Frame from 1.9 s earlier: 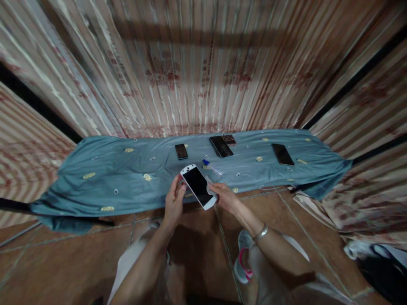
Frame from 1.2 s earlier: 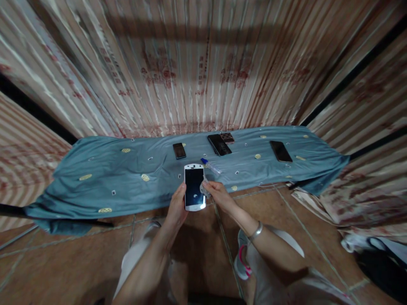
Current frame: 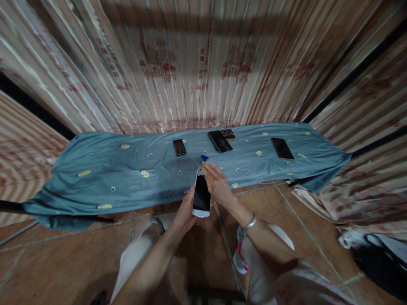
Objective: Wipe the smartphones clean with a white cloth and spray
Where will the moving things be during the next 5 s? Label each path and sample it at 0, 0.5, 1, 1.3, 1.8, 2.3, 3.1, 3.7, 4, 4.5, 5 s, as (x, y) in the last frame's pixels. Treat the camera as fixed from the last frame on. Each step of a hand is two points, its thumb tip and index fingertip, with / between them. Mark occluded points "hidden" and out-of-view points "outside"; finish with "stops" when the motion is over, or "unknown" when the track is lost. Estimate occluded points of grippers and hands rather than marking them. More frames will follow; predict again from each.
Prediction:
white smartphone: (202, 195) (190, 180) (198, 225) (191, 240) (199, 288) outside outside outside outside outside (178, 290)
small white cloth: (203, 169) (182, 191) (195, 199) (190, 267) (188, 289) (207, 260) (204, 280) (225, 279) (216, 285) outside outside
left hand: (196, 184)/(203, 183) (177, 180)/(190, 182) (182, 203)/(202, 205) (164, 238)/(192, 231) (175, 277)/(201, 269) outside/(201, 280) outside/(209, 291) outside/(201, 289) outside/(186, 287) outside/(163, 270) (163, 301)/(162, 256)
right hand: (206, 176)/(198, 167) (190, 200)/(178, 188) (202, 212)/(189, 199) (202, 283)/(183, 270) (205, 296)/(186, 280) (215, 264)/(201, 256) (207, 291)/(197, 281) (229, 287)/(225, 289) (217, 285)/(210, 287) outside outside

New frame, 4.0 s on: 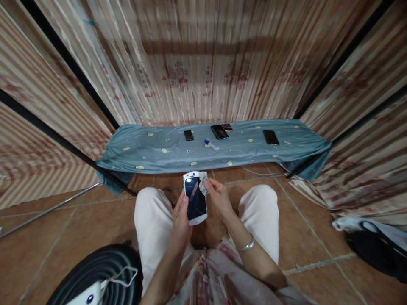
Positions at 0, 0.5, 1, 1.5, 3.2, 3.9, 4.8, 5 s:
white smartphone: (195, 198) (184, 187) (184, 183) (185, 187) hidden (193, 196) (196, 207) (197, 205)
small white cloth: (203, 185) (196, 201) (192, 199) (198, 202) (204, 185) (188, 192) (193, 187) (197, 183)
left hand: (187, 193)/(188, 187) (176, 181)/(177, 173) (177, 179)/(177, 171) (180, 183)/(180, 174) unknown
right hand: (203, 180)/(201, 189) (196, 197)/(195, 208) (190, 200)/(187, 201) (196, 198)/(192, 201) (203, 183)/(197, 184) (196, 205)/(186, 190) (198, 199)/(192, 182) (200, 191)/(196, 175)

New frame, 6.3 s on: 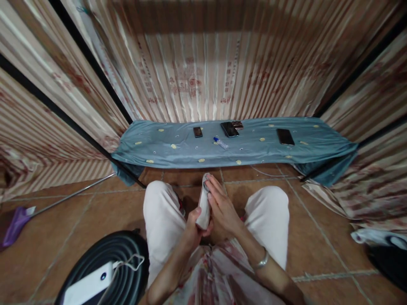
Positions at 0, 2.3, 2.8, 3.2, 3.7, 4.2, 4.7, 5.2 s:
white smartphone: (204, 205) (199, 202) (200, 202) (196, 199) (197, 196) (199, 204) (201, 200) (192, 195)
small white cloth: (206, 183) (193, 195) (208, 187) (203, 192) (197, 197) (198, 187) (208, 186) (197, 198)
left hand: (201, 205)/(211, 212) (196, 205)/(199, 217) (192, 208)/(208, 215) (192, 202)/(203, 213) (190, 201)/(201, 201) (198, 206)/(204, 215) (196, 207)/(206, 219) (188, 200)/(198, 212)
right hand: (208, 198)/(202, 181) (199, 212)/(192, 191) (208, 197)/(210, 180) (204, 209)/(205, 189) (197, 227)/(195, 203) (201, 209)/(197, 188) (207, 197)/(209, 179) (201, 221)/(197, 199)

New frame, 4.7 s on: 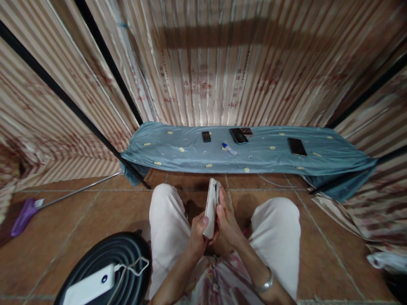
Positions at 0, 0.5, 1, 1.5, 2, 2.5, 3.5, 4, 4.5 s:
white smartphone: (211, 208) (202, 202) (207, 207) (213, 212) (213, 203) (214, 205) (212, 216) (200, 204) (201, 207)
small white cloth: (218, 194) (207, 206) (207, 199) hidden hidden hidden hidden (217, 230) hidden
left hand: (206, 215)/(215, 229) (198, 207)/(207, 220) unknown
right hand: (217, 205)/(219, 187) (211, 230)/(207, 207) (209, 222)/(205, 199) unknown

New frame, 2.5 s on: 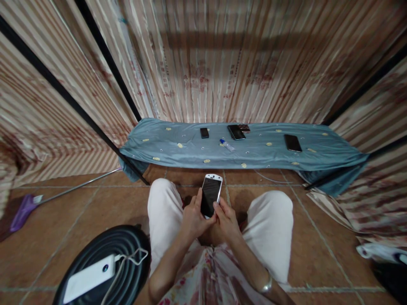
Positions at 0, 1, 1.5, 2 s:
white smartphone: (211, 197) (208, 206) (197, 195) (198, 197)
left hand: (214, 211)/(201, 186) (196, 190)/(212, 186) (190, 188)/(195, 181) (206, 204)/(187, 180)
right hand: (213, 202)/(208, 193) (217, 201)/(211, 201) (215, 200)/(211, 205) unknown

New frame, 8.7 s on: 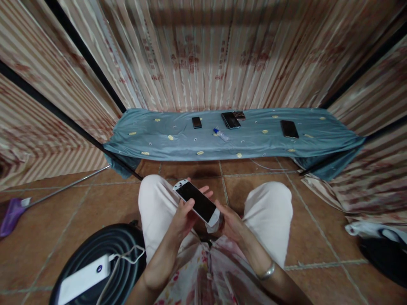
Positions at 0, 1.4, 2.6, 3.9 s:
white smartphone: (196, 202) (195, 194) (190, 194) hidden
small white cloth: (214, 226) (213, 205) (218, 216) hidden
left hand: (194, 198)/(189, 181) (195, 185)/(185, 177) (197, 192)/(186, 179) unknown
right hand: (213, 199)/(205, 204) (215, 207)/(209, 194) (221, 211)/(216, 201) (209, 213)/(197, 196)

